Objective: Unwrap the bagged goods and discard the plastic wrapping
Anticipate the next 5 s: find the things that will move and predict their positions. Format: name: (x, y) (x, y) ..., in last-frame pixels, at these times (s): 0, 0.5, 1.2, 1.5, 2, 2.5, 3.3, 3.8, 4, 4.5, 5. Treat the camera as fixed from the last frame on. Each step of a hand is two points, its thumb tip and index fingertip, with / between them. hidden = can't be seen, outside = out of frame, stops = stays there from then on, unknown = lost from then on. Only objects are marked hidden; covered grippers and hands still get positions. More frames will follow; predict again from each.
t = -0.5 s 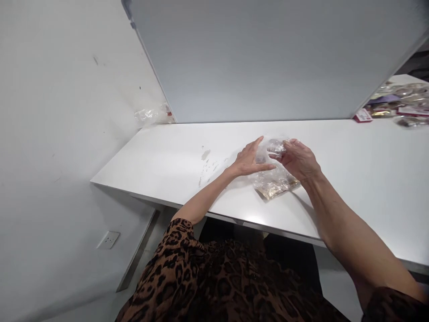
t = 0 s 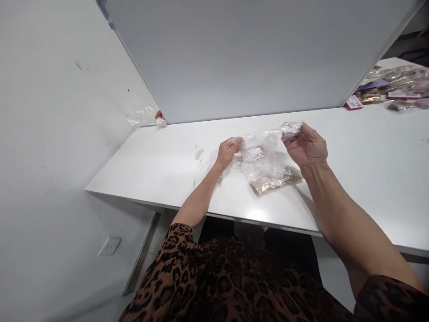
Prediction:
large clear plastic bag: (261, 146) (239, 145) (224, 162) (228, 164) (236, 155) (239, 160) (241, 156) (247, 158) (236, 155) (240, 120) (209, 108)
small red and white box: (290, 131) hidden hidden hidden (248, 147) (251, 151) (260, 141) hidden hidden hidden (265, 144)
small red and white box: (252, 154) (241, 151) (236, 151) (245, 158) hidden hidden hidden hidden (250, 151) (252, 148) (249, 154)
left hand: (243, 136)/(239, 146) (218, 136)/(233, 136) (210, 129)/(221, 122) (215, 130)/(230, 122) (209, 131)/(220, 124) (217, 139)/(212, 138) (217, 137)/(220, 143) (227, 137)/(233, 140) (218, 131)/(227, 130) (223, 103)/(236, 108) (165, 103)/(178, 102)
right hand: (298, 123)/(302, 127) (259, 144)/(261, 144) (247, 164)/(241, 162) (242, 155)/(243, 153) (252, 149)/(258, 141) (256, 153)/(262, 140) (265, 145)/(270, 140) unknown

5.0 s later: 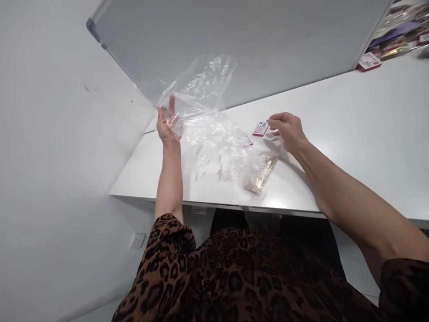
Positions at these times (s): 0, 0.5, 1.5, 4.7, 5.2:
large clear plastic bag: (198, 103) (170, 162) (167, 177) stops
large clear plastic bag: (248, 167) (248, 167) (235, 174) (213, 146) (219, 151)
gold foil packets: (261, 174) (261, 174) (250, 171) (242, 152) (243, 155)
left hand: (156, 107)/(167, 103) (142, 166)/(143, 166) (221, 136)/(227, 142) (208, 146)/(222, 140) (199, 146)/(212, 140)
right hand: (266, 124)/(271, 120) (264, 129)/(267, 127) (256, 130)/(260, 129) (237, 147)/(247, 139) unknown

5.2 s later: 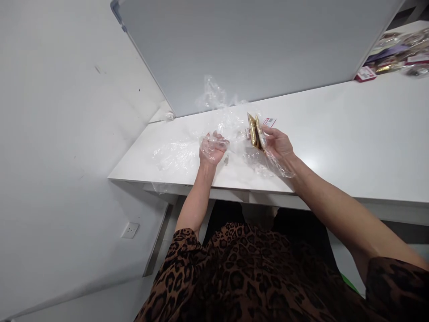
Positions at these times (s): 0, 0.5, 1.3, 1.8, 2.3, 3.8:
large clear plastic bag: (174, 158) (174, 158) (174, 158) (174, 158) (174, 158) (124, 171)
large clear plastic bag: (231, 132) (239, 139) (227, 129) (203, 137) hidden (130, 163)
gold foil packets: (251, 141) (252, 143) (254, 145) (268, 142) (270, 143) (279, 134)
left hand: (208, 132)/(221, 128) (233, 134)/(236, 133) (221, 126)/(233, 123) (183, 133)/(191, 128) unknown

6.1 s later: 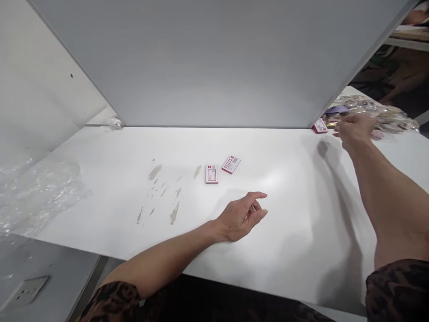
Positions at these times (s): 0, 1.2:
small red and white box: (231, 164) (231, 172)
left hand: (268, 213)/(269, 198) (273, 213)/(282, 197)
right hand: (336, 122)/(334, 118) (226, 180)/(233, 175)

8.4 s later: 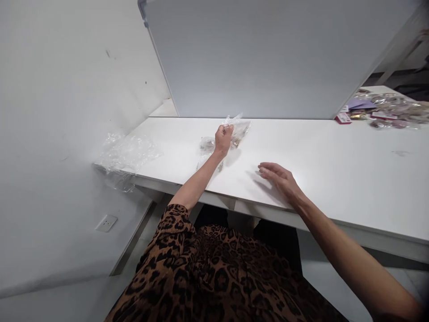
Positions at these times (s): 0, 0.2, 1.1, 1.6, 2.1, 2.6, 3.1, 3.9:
clear bag with round gold and silver items: (236, 132) (255, 141) (266, 139) (264, 147) (258, 140) (240, 136) (245, 142) (263, 142)
left hand: (232, 125)/(229, 131) (251, 126)/(247, 131) (263, 144)/(260, 139) (263, 141)/(262, 145) (249, 134)/(256, 130) (230, 131)/(232, 126) (231, 135)/(234, 131) (234, 131)/(241, 132)
right hand: (261, 170)/(260, 167) (260, 147)/(264, 146) (268, 137)/(276, 135) (270, 133)/(277, 138) (258, 141)/(267, 135) (252, 153)/(250, 153) (245, 163)/(242, 164) (271, 142)/(269, 136)

